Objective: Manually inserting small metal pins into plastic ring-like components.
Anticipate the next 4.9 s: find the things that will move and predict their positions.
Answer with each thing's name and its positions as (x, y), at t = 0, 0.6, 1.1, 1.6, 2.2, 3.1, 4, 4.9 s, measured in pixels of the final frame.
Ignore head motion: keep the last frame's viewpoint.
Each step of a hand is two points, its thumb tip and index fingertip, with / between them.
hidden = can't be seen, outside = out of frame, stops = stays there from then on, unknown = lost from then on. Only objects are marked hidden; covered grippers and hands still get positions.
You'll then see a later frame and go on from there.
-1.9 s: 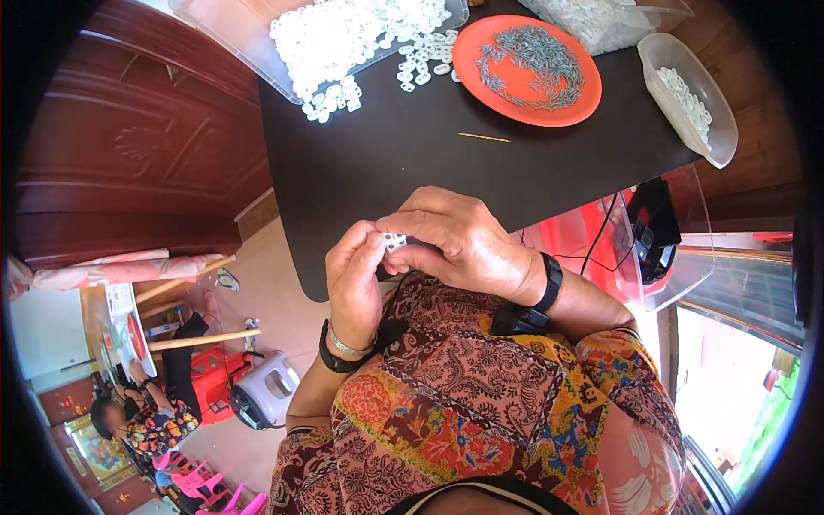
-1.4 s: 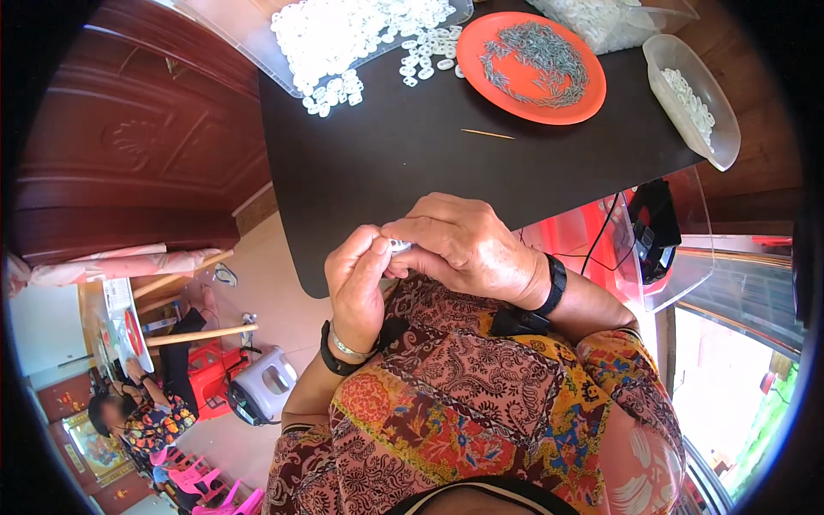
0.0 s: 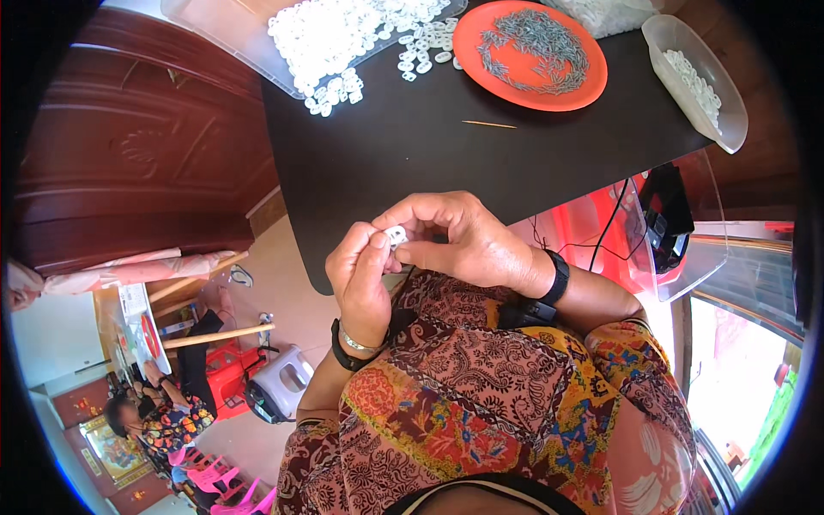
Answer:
white oval plastic piece: (395, 234) (421, 211) (434, 217) (410, 209) stops
left hand: (378, 234)/(391, 249) (405, 218)/(414, 232) (420, 215)/(423, 227) (394, 208)/(407, 217) stops
right hand: (400, 257)/(377, 234) (425, 236)/(404, 213) (435, 235)/(412, 202) (427, 248)/(404, 201) (430, 243)/(411, 197) (429, 243)/(412, 199) stops

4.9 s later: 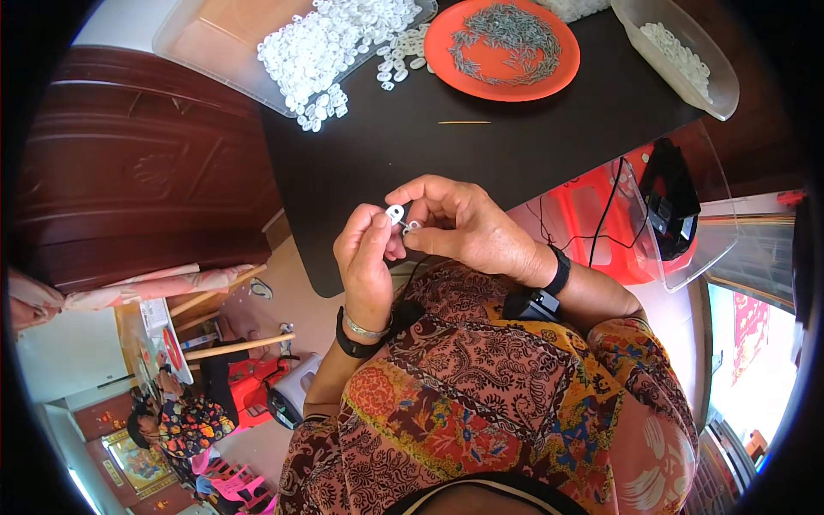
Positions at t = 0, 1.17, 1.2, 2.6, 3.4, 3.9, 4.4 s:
white oval plastic piece: (394, 214) (400, 216) (400, 216) (404, 224) (406, 226) (407, 242) (410, 251)
white oval plastic piece: (412, 228) (413, 227) (413, 227) (413, 231) (412, 235) (411, 248) (413, 254)
left hand: (378, 215)/(394, 224) (384, 215)/(398, 231) (384, 216)/(399, 232) (388, 223)/(400, 240) (389, 224)/(399, 244) (390, 235)/(391, 257) (392, 244)/(389, 266)
right hand: (410, 242)/(390, 207) (412, 244)/(393, 208) (411, 243)/(393, 208) (411, 246)/(392, 221) (410, 252)/(392, 224) (409, 264)/(395, 237) (409, 271)/(404, 245)

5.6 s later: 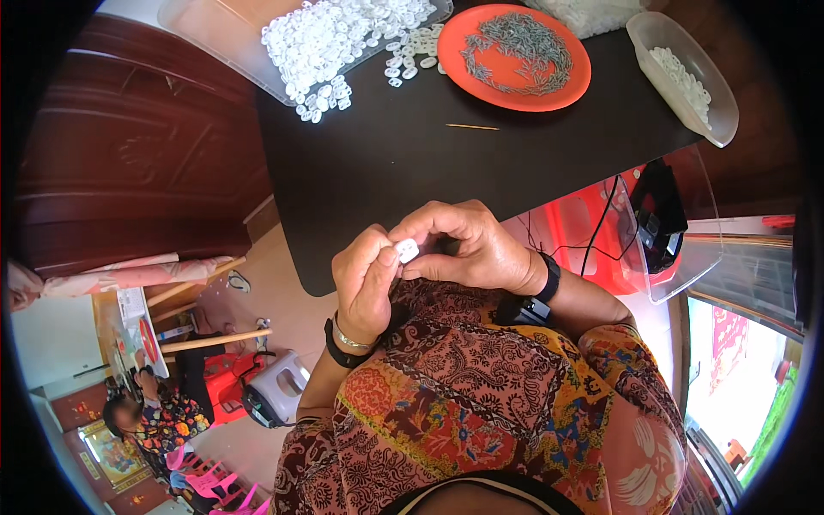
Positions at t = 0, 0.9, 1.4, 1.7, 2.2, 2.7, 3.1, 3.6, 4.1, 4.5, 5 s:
white oval plastic piece: (406, 250) outside hidden hidden hidden hidden hidden hidden hidden hidden hidden
white oval plastic piece: (408, 254) outside hidden hidden hidden hidden hidden hidden hidden hidden hidden
white oval plastic piece: hidden hidden hidden hidden hidden (340, 90) (348, 101) (355, 108) (353, 106) (340, 109) (345, 104)
left hand: (390, 250)/(392, 265) (327, 262)/(340, 273) (339, 248)/(347, 250) (344, 253)/(351, 256) (321, 249)/(332, 252) (324, 91)/(349, 95) (338, 104)/(355, 104) (348, 112)/(363, 117) (338, 104)/(352, 112) (332, 108)/(338, 118) (340, 106)/(345, 117)
right hand: (408, 276)/(395, 245) outside (404, 50)/(400, 45) (412, 79)/(415, 75) (357, 78)/(355, 81) (348, 78)/(334, 83) (359, 113)/(347, 93) (368, 112)/(352, 101) (367, 108)/(349, 99) (418, 23)/(406, 11) (496, 75)/(497, 67)

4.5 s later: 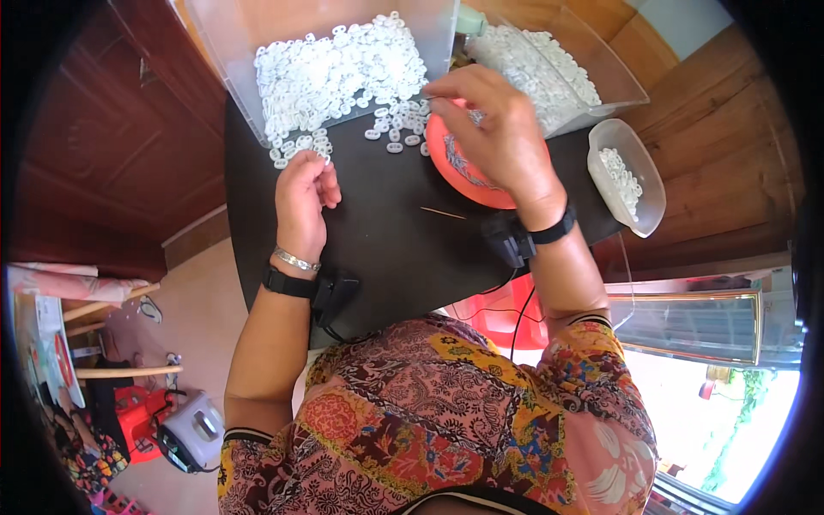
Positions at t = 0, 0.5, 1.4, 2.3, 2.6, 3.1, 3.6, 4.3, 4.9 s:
white oval plastic piece: (327, 162) (335, 160) (346, 165) (359, 168) (365, 171) (360, 173) (360, 168) (370, 180) (369, 186)
left hand: (319, 159)/(323, 171) (329, 159)/(332, 173) (339, 163)/(344, 177) (359, 170)/(362, 179) (363, 172)/(364, 182) (364, 175)/(365, 189) (359, 171)/(362, 181) (368, 177)/(370, 193) (364, 182)/(368, 196)
right hand: (442, 109)/(436, 93) (470, 159)/(472, 151) (482, 142)/(480, 136) (375, 153)/(375, 161) (374, 158)/(374, 166) (373, 168)/(373, 170) (381, 154)/(375, 150) (378, 168)/(381, 169) (376, 174)/(384, 173)

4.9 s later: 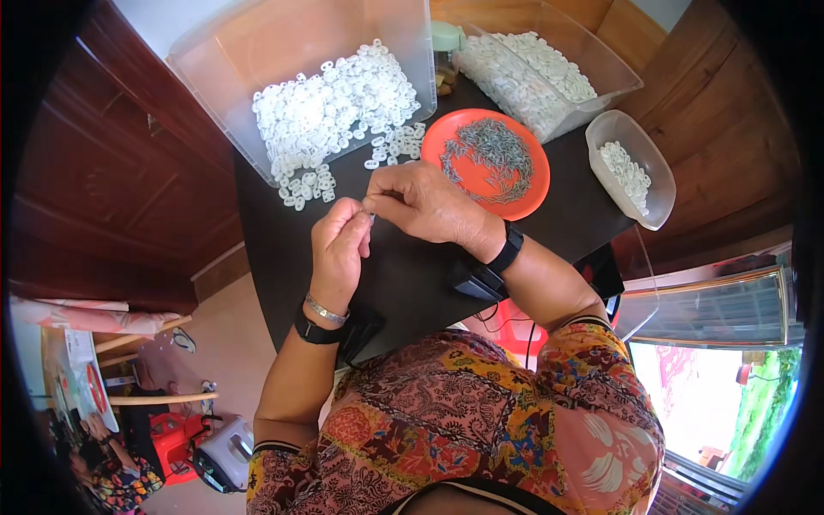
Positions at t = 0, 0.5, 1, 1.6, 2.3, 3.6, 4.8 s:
white oval plastic piece: (369, 216) (373, 214) (370, 211) (332, 195) hidden hidden (330, 198)
left hand: (364, 213)/(369, 226) (367, 214)/(370, 227) (365, 212)/(366, 226) (332, 196)/(338, 207) (326, 191)/(334, 205) (303, 185)/(313, 195) (321, 199)/(334, 208)
right hand: (373, 205)/(381, 203) (371, 209)/(381, 206) (372, 203)/(379, 201) (422, 144)/(423, 142) (484, 158)/(486, 155) (380, 160)/(379, 152) (349, 177)/(340, 174)

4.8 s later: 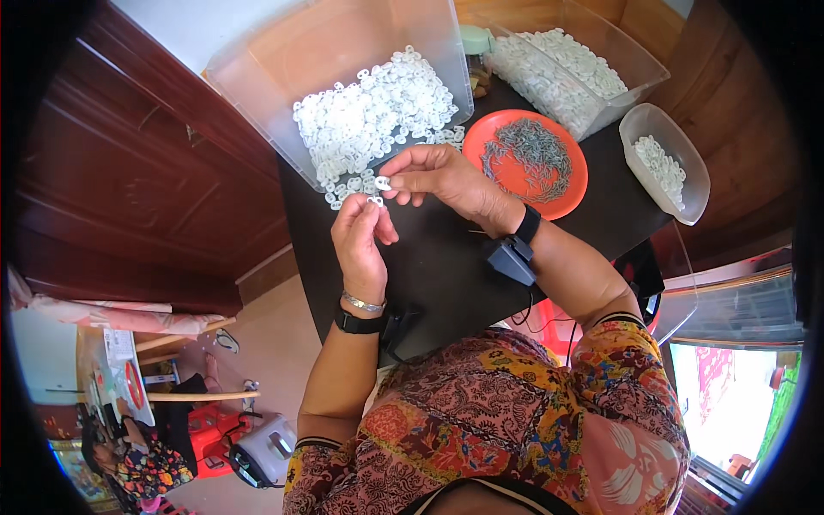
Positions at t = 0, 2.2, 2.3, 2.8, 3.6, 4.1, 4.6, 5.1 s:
white oval plastic piece: (376, 201) (383, 206) (380, 206) (380, 206) (381, 218) (380, 226) stops
white oval plastic piece: (382, 183) (384, 199) (380, 198) (379, 200) (381, 215) (380, 223) stops
left hand: (367, 202)/(380, 211) (368, 198)/(382, 204) (368, 197)/(382, 204) (363, 198)/(375, 209) (360, 212)/(373, 227) (358, 220)/(376, 232) stops
right hand: (394, 180)/(385, 178) (392, 214)/(375, 194) (391, 217)/(373, 196) (385, 220)/(372, 194) (382, 233)/(370, 208) (379, 239)/(369, 214) stops

